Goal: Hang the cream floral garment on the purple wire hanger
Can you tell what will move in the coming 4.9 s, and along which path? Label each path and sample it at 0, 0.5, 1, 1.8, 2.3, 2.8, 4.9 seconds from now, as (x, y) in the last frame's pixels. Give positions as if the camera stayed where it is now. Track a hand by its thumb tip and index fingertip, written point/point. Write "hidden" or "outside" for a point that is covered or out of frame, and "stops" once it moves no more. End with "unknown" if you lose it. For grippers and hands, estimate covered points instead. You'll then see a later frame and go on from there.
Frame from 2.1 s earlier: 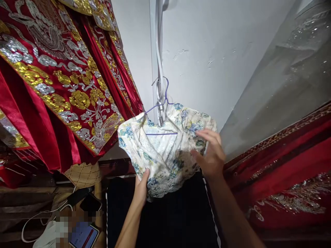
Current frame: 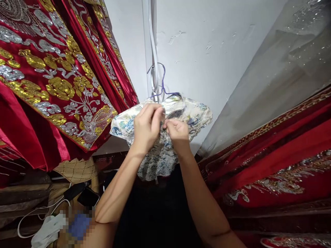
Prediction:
cream floral garment: (163, 138) (159, 137) (165, 168) (159, 154) (156, 147) (164, 145) (158, 140)
purple wire hanger: (162, 95) (150, 107) (154, 109) (154, 109) (175, 104) (173, 102) (163, 93)
left hand: (160, 107)/(163, 110) (116, 142)/(116, 141) (159, 151)/(163, 155) (136, 167)/(136, 166) (125, 121)/(131, 118) (138, 114)/(130, 123) (111, 110)/(115, 103)
right hand: (166, 123)/(165, 130) (167, 154)/(168, 163) (165, 151)/(154, 155) (173, 127)/(169, 127) (188, 136)/(182, 133) (202, 122)/(226, 93) (207, 104)/(193, 110)

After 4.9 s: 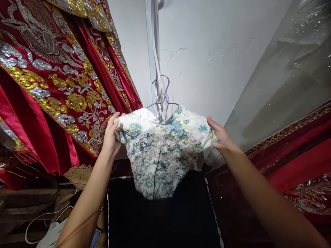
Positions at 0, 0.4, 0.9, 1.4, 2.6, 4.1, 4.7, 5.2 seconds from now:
cream floral garment: (161, 148) (168, 155) (121, 187) (152, 147) (156, 146) (159, 147) (152, 142) (165, 145)
purple wire hanger: (165, 103) (145, 115) (134, 135) (149, 109) (157, 114) (154, 105) (154, 113) (153, 116)
left hand: (117, 119)/(121, 112) (148, 120)/(148, 116) (149, 112)/(153, 116) (134, 147)/(141, 142) (157, 169)/(153, 161) (153, 134)/(150, 122) (112, 112)/(115, 112) (136, 156)/(136, 159)
right hand: (209, 112)/(196, 119) (212, 153)/(194, 150) (167, 143)/(165, 122) (175, 114)/(178, 99) (169, 165)/(171, 174) (155, 120)/(155, 127) (161, 141)/(162, 148) (175, 158)/(175, 167)

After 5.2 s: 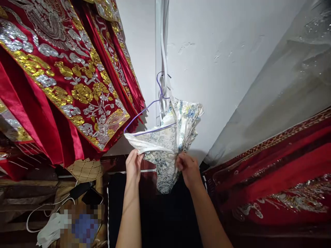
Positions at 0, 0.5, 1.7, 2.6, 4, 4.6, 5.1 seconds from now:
cream floral garment: (168, 141) (165, 169) (158, 155) (162, 149) (170, 137) (122, 195) (160, 142)
purple wire hanger: (158, 112) (152, 110) (167, 113) (163, 106) (145, 93) (147, 133) (168, 104)
left hand: (138, 152)/(138, 154) (154, 150)/(157, 151) (133, 136)/(126, 141) (134, 119)/(142, 113) (140, 104)/(137, 103) (175, 119)/(175, 116) (144, 150)/(142, 146)

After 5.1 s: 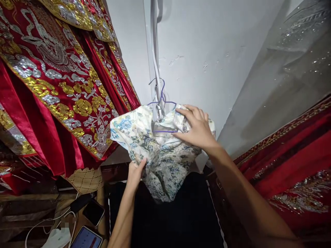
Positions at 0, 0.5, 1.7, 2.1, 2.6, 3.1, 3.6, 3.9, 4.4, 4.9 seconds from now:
cream floral garment: (158, 148) (153, 149) (162, 147) (164, 150) (159, 147) (168, 151) (171, 164) (178, 180) (155, 166) (162, 160)
purple wire hanger: (163, 112) (162, 114) (165, 108) (165, 108) (161, 116) (154, 119) (151, 119) (170, 107) (170, 107) (170, 116)
left hand: (143, 157)/(142, 153) (147, 168)/(147, 163) (160, 160)/(162, 157) (167, 125)/(166, 128) (132, 119)/(133, 119) (136, 157)/(137, 156) (171, 167)/(173, 162) (171, 175)/(170, 178) (140, 169)/(132, 176) (130, 136)/(133, 127)
right hand: (176, 133)/(178, 112) (162, 172)/(162, 176) (168, 120)/(165, 130) (170, 127)/(169, 137) (166, 148)/(166, 157) (173, 168)/(178, 181) (178, 161)/(164, 159) (178, 168)/(174, 168) (169, 128)/(165, 131) (181, 133)/(183, 137)

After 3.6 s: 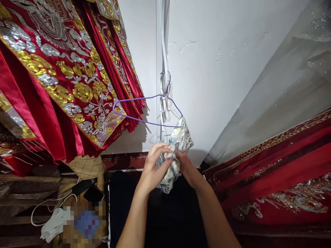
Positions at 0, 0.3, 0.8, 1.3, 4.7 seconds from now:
cream floral garment: (172, 157) (178, 172) (156, 158) (163, 152) (158, 139)
purple wire hanger: (155, 110) (176, 99) (176, 99) (175, 108) (157, 97)
left hand: (173, 159)/(175, 155) (171, 167)/(170, 170) (141, 160)/(132, 166) (132, 126)/(135, 118) (136, 147)/(137, 142)
right hand: (180, 154)/(165, 151) (180, 161)/(175, 161) (173, 121)/(168, 124) (184, 126)/(187, 131) (183, 109)/(185, 90)

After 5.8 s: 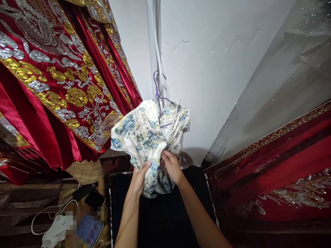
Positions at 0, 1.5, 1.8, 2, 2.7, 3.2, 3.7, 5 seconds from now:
cream floral garment: (153, 141) (161, 139) (163, 138) (165, 144) (165, 170) (160, 149) (164, 152) (172, 142)
purple wire hanger: (160, 107) (159, 101) (153, 109) (147, 110) (160, 111) (160, 111) (170, 111) (157, 102)
left hand: (150, 162)/(145, 154) (134, 109)/(135, 109) (114, 131)/(117, 131) (127, 149)/(130, 150) (160, 156)/(164, 158) (130, 147)/(131, 145) (135, 119)/(136, 120) (135, 110)/(133, 117)
right hand: (160, 158)/(160, 166) (162, 130)/(164, 137) (165, 156)/(165, 164) (166, 162)/(166, 171) (165, 154)/(163, 152) (175, 122)/(179, 127) (174, 127)/(182, 132) (221, 111)/(195, 117)

